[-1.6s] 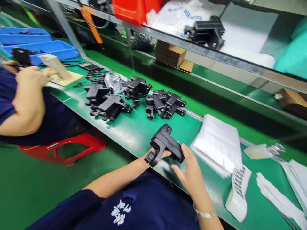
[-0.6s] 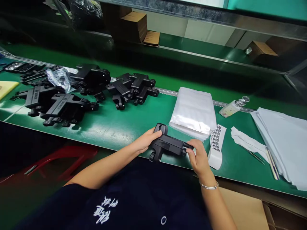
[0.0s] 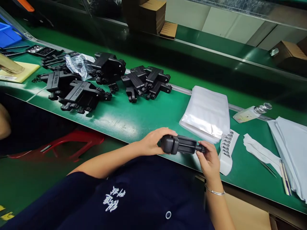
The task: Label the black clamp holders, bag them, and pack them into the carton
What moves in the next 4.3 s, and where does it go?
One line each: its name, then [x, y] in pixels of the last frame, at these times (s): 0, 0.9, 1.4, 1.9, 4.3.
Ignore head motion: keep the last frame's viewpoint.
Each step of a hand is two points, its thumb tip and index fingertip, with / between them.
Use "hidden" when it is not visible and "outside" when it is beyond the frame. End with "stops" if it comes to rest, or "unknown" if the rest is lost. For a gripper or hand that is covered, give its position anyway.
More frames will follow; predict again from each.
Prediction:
black clamp holder: [181, 145] [167, 137] [173, 136] stops
left hand: [171, 149]/[174, 134] [162, 129]/[160, 121] [163, 121]/[166, 122] [163, 123]/[165, 119] [160, 122]/[167, 132]
right hand: [198, 151]/[199, 143] [193, 139]/[187, 137] [190, 142]/[189, 140] [190, 137]/[188, 136] [180, 141]/[185, 136]

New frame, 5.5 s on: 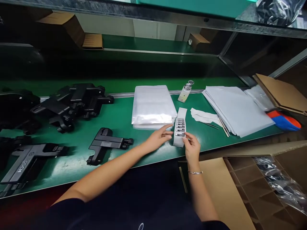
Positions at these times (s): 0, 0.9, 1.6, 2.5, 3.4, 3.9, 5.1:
black clamp holder: [106, 142] [106, 142] [115, 148] [112, 149] [112, 148] [123, 148] [127, 143]
small black and white label: [180, 135] [190, 136] [124, 146] [122, 147] [119, 149] [128, 148] [128, 145]
left hand: [171, 137]/[173, 127] [104, 133]/[111, 127] [115, 142]/[121, 134] [112, 143]/[117, 134] [94, 125]/[108, 122] [122, 147]/[127, 137] [130, 150]/[134, 145]
right hand: [184, 137]/[183, 134] [193, 137]/[193, 140] [126, 141]/[129, 146] [124, 141]/[128, 146] [131, 151]/[122, 148] [139, 149]/[132, 142] [141, 147]/[135, 140]

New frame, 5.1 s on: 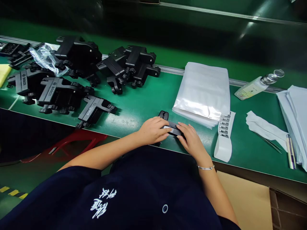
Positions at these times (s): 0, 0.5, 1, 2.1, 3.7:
black clamp holder: [169, 127] [167, 131] [222, 138] [205, 125] [162, 130]
small black and white label: [167, 128] [168, 133] [224, 144] hidden [167, 130]
clear plastic bag: hidden hidden [206, 94] [158, 112] [134, 106]
left hand: [169, 134]/[172, 131] [186, 111]/[192, 108] [187, 104]/[186, 106] [147, 132]/[146, 134] [145, 125]/[144, 127]
right hand: [178, 136]/[175, 126] [180, 140]/[174, 131] [226, 154]/[247, 149] [216, 137]/[211, 127] [173, 139]/[171, 132]

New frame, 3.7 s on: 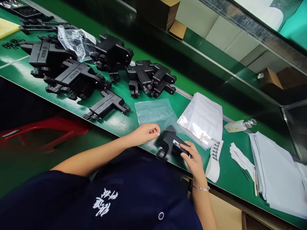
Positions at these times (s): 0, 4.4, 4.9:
black clamp holder: [171, 142] outside outside
clear plastic bag: [155, 115] outside outside
right hand: [181, 152]/[178, 146] outside unknown

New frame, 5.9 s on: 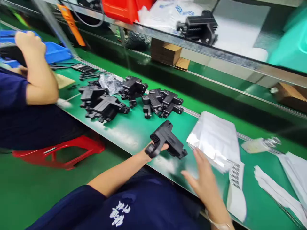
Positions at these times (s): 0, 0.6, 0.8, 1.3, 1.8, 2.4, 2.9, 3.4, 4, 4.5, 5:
black clamp holder: [166, 140] [180, 157] [184, 162] [182, 159] [184, 159] [181, 167] [183, 156] [181, 154] [180, 154] [179, 153] [174, 144]
left hand: [168, 145]/[170, 139] [175, 150]/[174, 145] [177, 158]/[175, 148] [176, 152]/[176, 146] [172, 163]/[176, 155] [170, 175]/[171, 158] [174, 145]/[174, 140] [172, 140]/[173, 143] [170, 144]/[172, 141] [170, 142]/[172, 141] [162, 130]/[167, 136]

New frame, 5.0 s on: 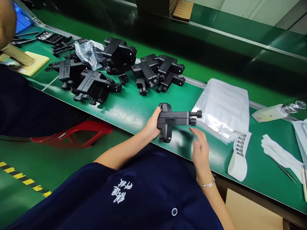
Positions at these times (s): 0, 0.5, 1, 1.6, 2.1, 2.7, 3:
black clamp holder: [174, 119] [192, 130] [192, 139] [189, 134] [173, 136] [173, 125] [180, 126]
left hand: [160, 105]/[166, 112] [183, 128]/[186, 110] [190, 126]/[196, 117] [173, 123]/[179, 128] [176, 116]/[184, 124] [175, 110]/[171, 109] [202, 129]/[200, 126]
right hand: [193, 141]/[186, 132] [206, 133]/[198, 128] unknown

